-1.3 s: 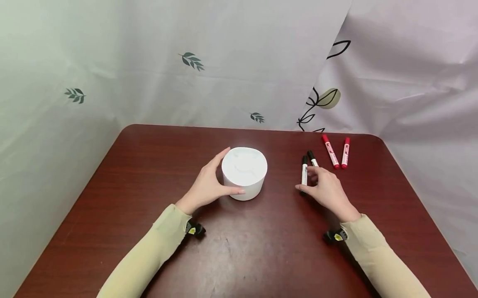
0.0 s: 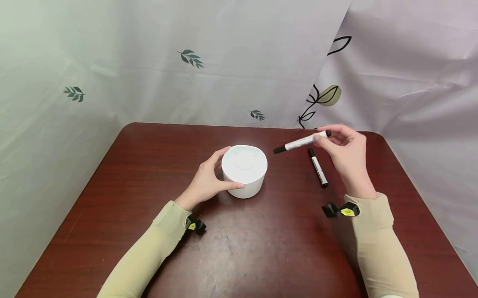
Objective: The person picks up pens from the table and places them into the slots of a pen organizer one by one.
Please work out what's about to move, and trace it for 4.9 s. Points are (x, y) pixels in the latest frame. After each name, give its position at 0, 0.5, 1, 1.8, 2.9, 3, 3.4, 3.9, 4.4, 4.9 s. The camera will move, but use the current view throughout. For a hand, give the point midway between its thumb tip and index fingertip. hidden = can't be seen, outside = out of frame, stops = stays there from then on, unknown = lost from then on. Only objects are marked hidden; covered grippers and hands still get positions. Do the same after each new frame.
black-capped white marker: (302, 142) (285, 140) (264, 158) (258, 156) (237, 145) stops
right hand: (315, 133) (295, 126) (265, 146) (267, 149) (317, 160) (318, 164) (318, 172) (320, 175) (321, 174) (320, 170)

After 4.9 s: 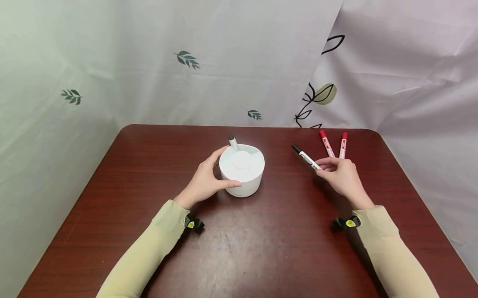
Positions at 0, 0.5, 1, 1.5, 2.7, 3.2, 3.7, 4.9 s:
black-capped white marker: (308, 160) (302, 163) (300, 154) (298, 133) (262, 154) (260, 158) (257, 158) (240, 142)
right hand: (317, 168) (312, 167) (312, 152) (310, 125) (263, 142) (259, 147) (259, 146) (313, 137)

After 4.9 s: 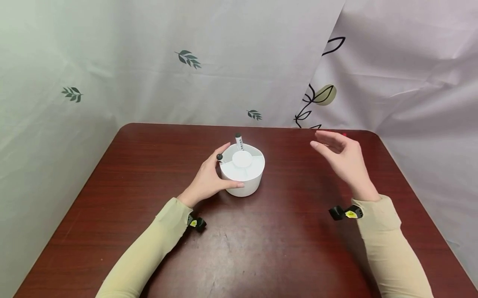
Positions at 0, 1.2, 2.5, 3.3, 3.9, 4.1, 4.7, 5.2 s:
red marker: (326, 146) (326, 146) (313, 150) (312, 148) (304, 139) (302, 138) (294, 135) (279, 142)
right hand: (313, 138) (329, 139) (316, 159) (322, 143) (317, 132) (315, 130) (308, 124) (287, 131)

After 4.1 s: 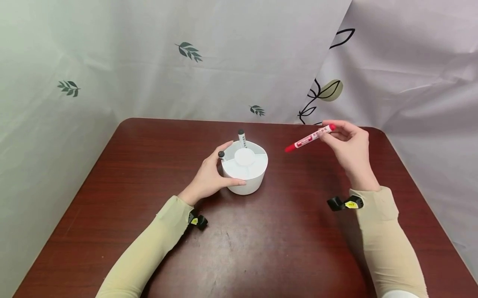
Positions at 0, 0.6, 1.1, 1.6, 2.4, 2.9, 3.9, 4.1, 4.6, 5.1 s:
black-capped white marker: (223, 156) (223, 156) (223, 156) (223, 156) (223, 156) (226, 165) (251, 172) stops
black-capped white marker: (243, 139) (243, 139) (243, 139) (243, 139) (243, 139) (233, 142) (223, 157) stops
red marker: (310, 138) (302, 135) (285, 142) (268, 154) (263, 161) (260, 153) (240, 140) stops
right hand: (321, 128) (314, 122) (292, 130) (270, 142) (261, 150) (268, 150) (301, 143) (309, 144) (321, 152) (344, 149)

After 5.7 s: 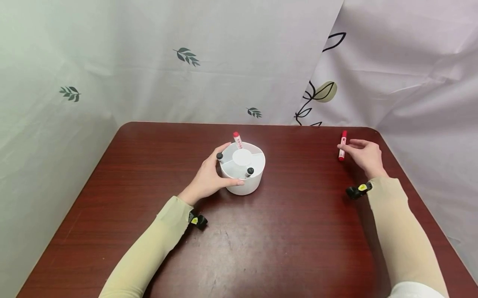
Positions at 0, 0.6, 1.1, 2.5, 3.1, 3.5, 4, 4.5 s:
red marker: (343, 146) (341, 144) (342, 142) (322, 129) (301, 125) (293, 135) (283, 145) (273, 151)
right hand: (345, 141) (340, 150) (346, 145) (333, 124) (316, 120) (306, 123) (290, 132) (273, 140)

